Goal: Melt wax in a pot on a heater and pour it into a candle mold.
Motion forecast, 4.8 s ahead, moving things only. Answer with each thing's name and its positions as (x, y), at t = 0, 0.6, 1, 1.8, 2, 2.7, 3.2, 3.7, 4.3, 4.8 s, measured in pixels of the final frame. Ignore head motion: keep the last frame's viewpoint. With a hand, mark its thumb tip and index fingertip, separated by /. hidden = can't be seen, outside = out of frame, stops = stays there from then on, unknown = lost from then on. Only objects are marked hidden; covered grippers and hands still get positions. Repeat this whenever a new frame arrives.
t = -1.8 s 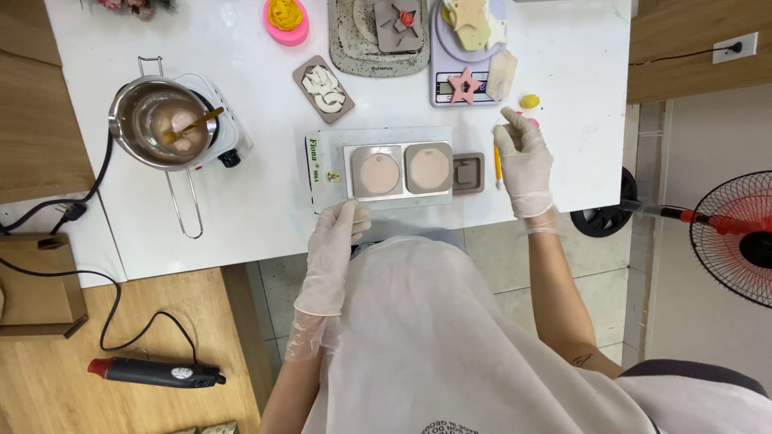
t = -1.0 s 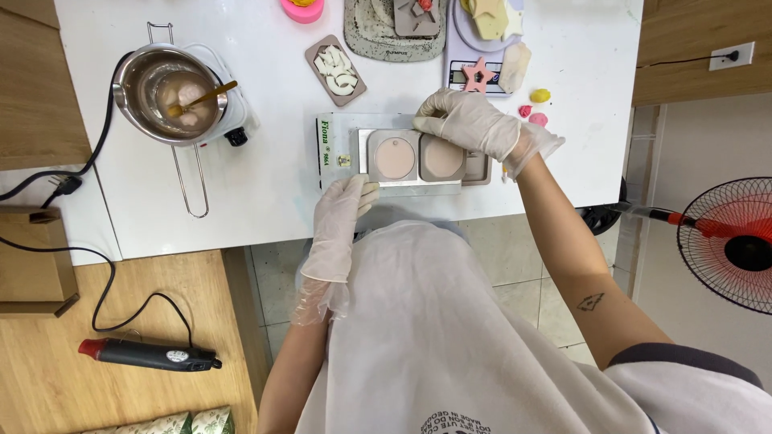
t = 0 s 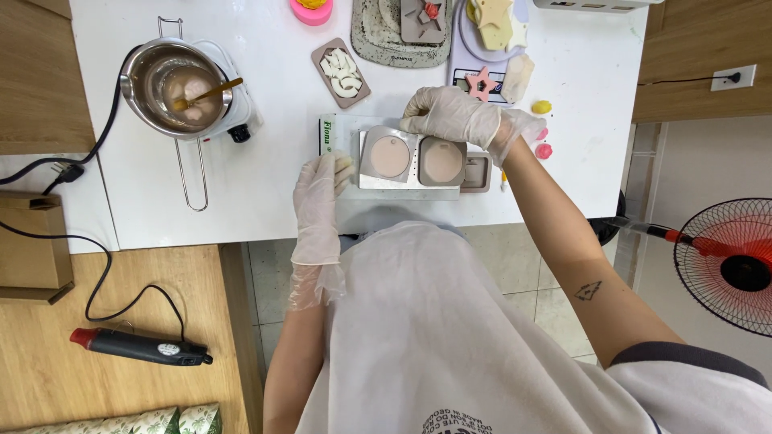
gray mold with round pink wax filling: (388, 156) (380, 153) (376, 149) (351, 82) outside outside outside outside stops
empty gray square mold: (476, 172) (476, 172) (476, 172) (476, 172) (476, 172) (476, 172) (476, 172) (496, 161) stops
yellow sculpting tool: (503, 176) (503, 176) (503, 176) (503, 176) (503, 176) (503, 176) (503, 176) (503, 176) (518, 142) (512, 142)
left hand: (330, 156)/(335, 154) (327, 148)/(340, 148) (343, 139)/(354, 138) (313, 65)/(333, 58) outside outside outside outside (247, 164)/(269, 155) (234, 181)/(257, 169)
right hand: (402, 127)/(412, 123) (383, 124)/(390, 116) (356, 122)/(362, 113) (435, 60)/(441, 65) (509, 67)/(505, 70) (576, 159)/(565, 165) (536, 156)/(547, 156) (509, 154)/(519, 155) (508, 165)/(519, 166) (506, 161)/(517, 161)

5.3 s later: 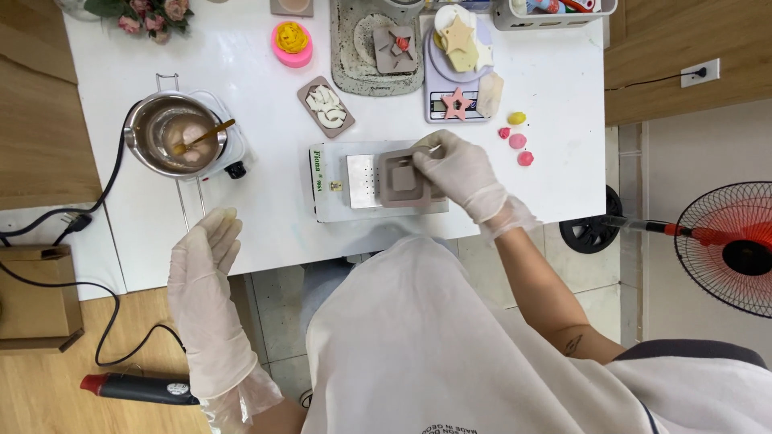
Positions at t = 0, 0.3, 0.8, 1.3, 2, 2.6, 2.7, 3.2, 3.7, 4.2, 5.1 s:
empty gray square mold: (404, 177) (380, 176) (387, 176) (392, 161) stops
gold stirring spoon: (205, 136) (205, 136) (205, 136) (205, 136) (158, 120) (184, 113) (173, 101) (181, 101) (161, 117) (166, 124) (205, 128)
left hand: (195, 232)/(219, 215) (159, 242)/(181, 225) (200, 196)/(192, 205) (211, 177)/(242, 185) (197, 173)/(238, 179) (198, 168)/(239, 182) (196, 169)/(237, 182) (196, 170)/(239, 184) (197, 173)/(239, 185) (195, 172)/(237, 184) (193, 167)/(236, 180)
right hand: (419, 155)/(423, 150) (389, 161)/(397, 158) (374, 157)/(381, 137) (283, 147)/(297, 115) (155, 123)/(160, 116) (165, 102)/(176, 117) (153, 93)/(164, 101) (163, 98)/(180, 111) (148, 112)/(158, 111) (156, 122)/(164, 117) (201, 122)/(203, 117)

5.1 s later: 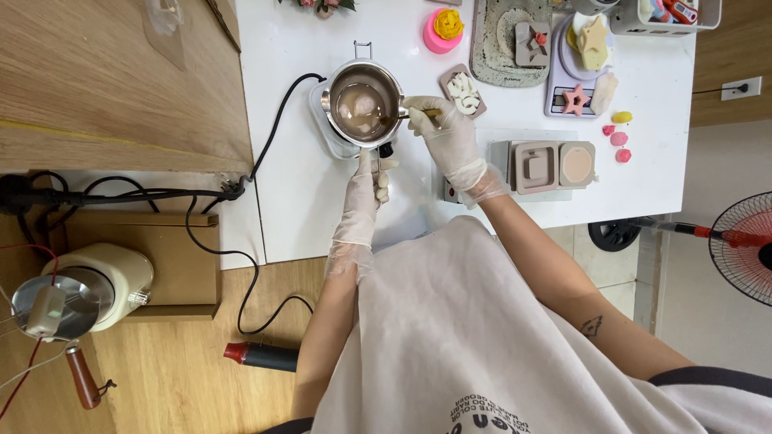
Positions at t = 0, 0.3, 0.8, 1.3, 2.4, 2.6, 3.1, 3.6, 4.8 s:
gold stirring spoon: (404, 116) (384, 124) (370, 128) (368, 119) (394, 118) (393, 113) (397, 120) (400, 112) (448, 113)
steel melting pot with wire handle: (363, 104) (363, 104) (363, 104) (363, 107) (365, 113) (364, 113) (366, 113) (367, 114) (431, 106)
left hand: (363, 148)/(395, 167) (362, 151)/(394, 166) (363, 151)/(395, 167) (364, 154)/(396, 168) (365, 161)/(392, 174) (363, 161)/(391, 176) (363, 160)/(390, 174) (364, 159)/(391, 174) (399, 180)/(369, 178)
right hand: (411, 111)/(406, 105) (399, 131)/(391, 125) (389, 138)/(379, 128) (387, 127)/(379, 118) (409, 110)/(398, 113) (405, 111)/(396, 115) (413, 110)/(401, 115) (422, 113)/(409, 114) (533, 198)/(508, 189)

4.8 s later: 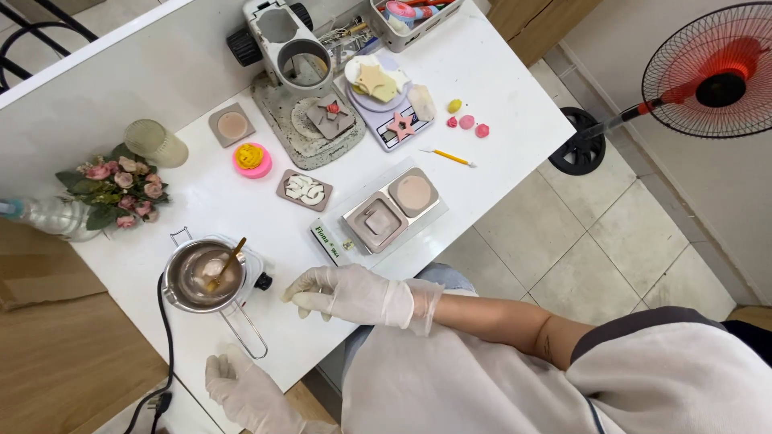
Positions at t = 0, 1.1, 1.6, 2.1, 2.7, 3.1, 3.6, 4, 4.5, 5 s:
left hand: (235, 336)/(225, 343) (396, 263)/(363, 285) (404, 250)/(370, 275) (394, 264)/(362, 287) (361, 253)/(330, 259) (350, 250)/(325, 247) (362, 247)/(345, 234) (367, 262)/(351, 248) (360, 243)/(347, 232) (378, 220)/(365, 213)
right hand: (297, 301)/(288, 299) (465, 182)/(463, 178) (458, 199)/(456, 192) (454, 198)/(449, 188) (465, 181)/(464, 161) (456, 190)/(459, 177) (469, 236)/(478, 227) (460, 237)/(469, 227) (480, 228)/(488, 222) (507, 188)/(511, 185)

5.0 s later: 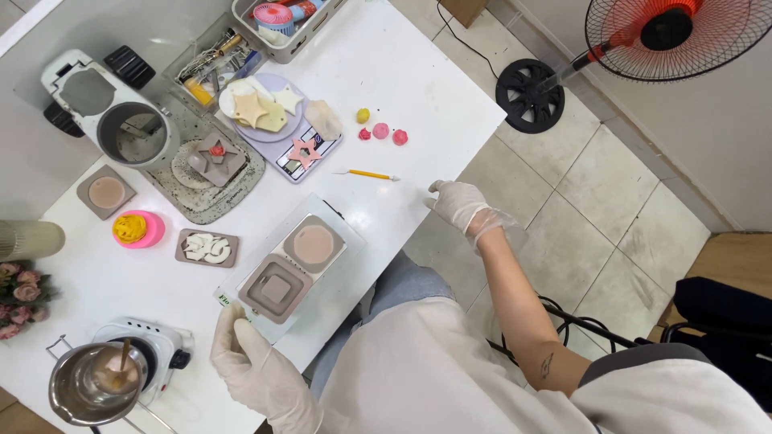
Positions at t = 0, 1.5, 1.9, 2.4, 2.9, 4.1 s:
left hand: (243, 324)/(234, 312) (253, 267)/(223, 256) (236, 269)/(119, 240) outside outside (163, 387)/(126, 407)
right hand: (427, 201)/(434, 191) (390, 140)/(410, 105) (375, 109)/(386, 78) (340, 134)/(343, 106) (249, 198)/(238, 172) (135, 321)/(146, 275)

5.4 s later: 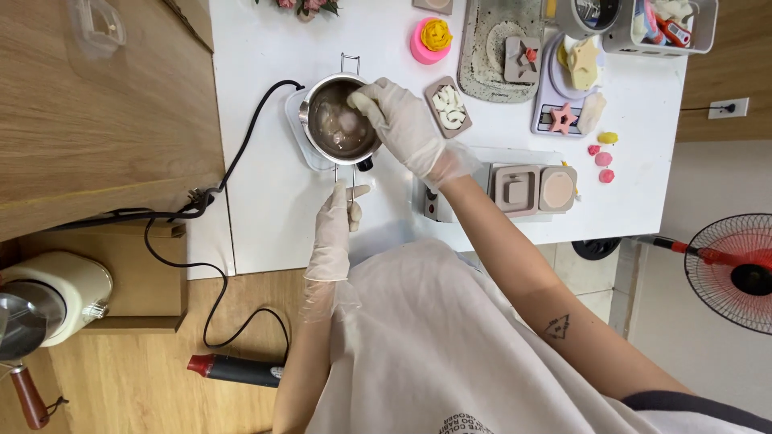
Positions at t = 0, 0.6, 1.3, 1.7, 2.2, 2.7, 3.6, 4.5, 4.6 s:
gold stirring spoon: (352, 106) (350, 116) (367, 110) (379, 121) (376, 128) (371, 135) (368, 126) stops
steel melting pot with wire handle: (343, 119) (347, 116) (352, 123) (355, 122) (358, 122) (364, 129) (361, 125) stops
right hand: (361, 102)/(359, 103) (364, 114)/(361, 118) (376, 113)/(374, 115) (385, 112)/(381, 113) (381, 119)/(379, 126) (376, 118)/(380, 119) (364, 104)/(372, 112) (360, 115)/(370, 120) (359, 116)/(371, 118)

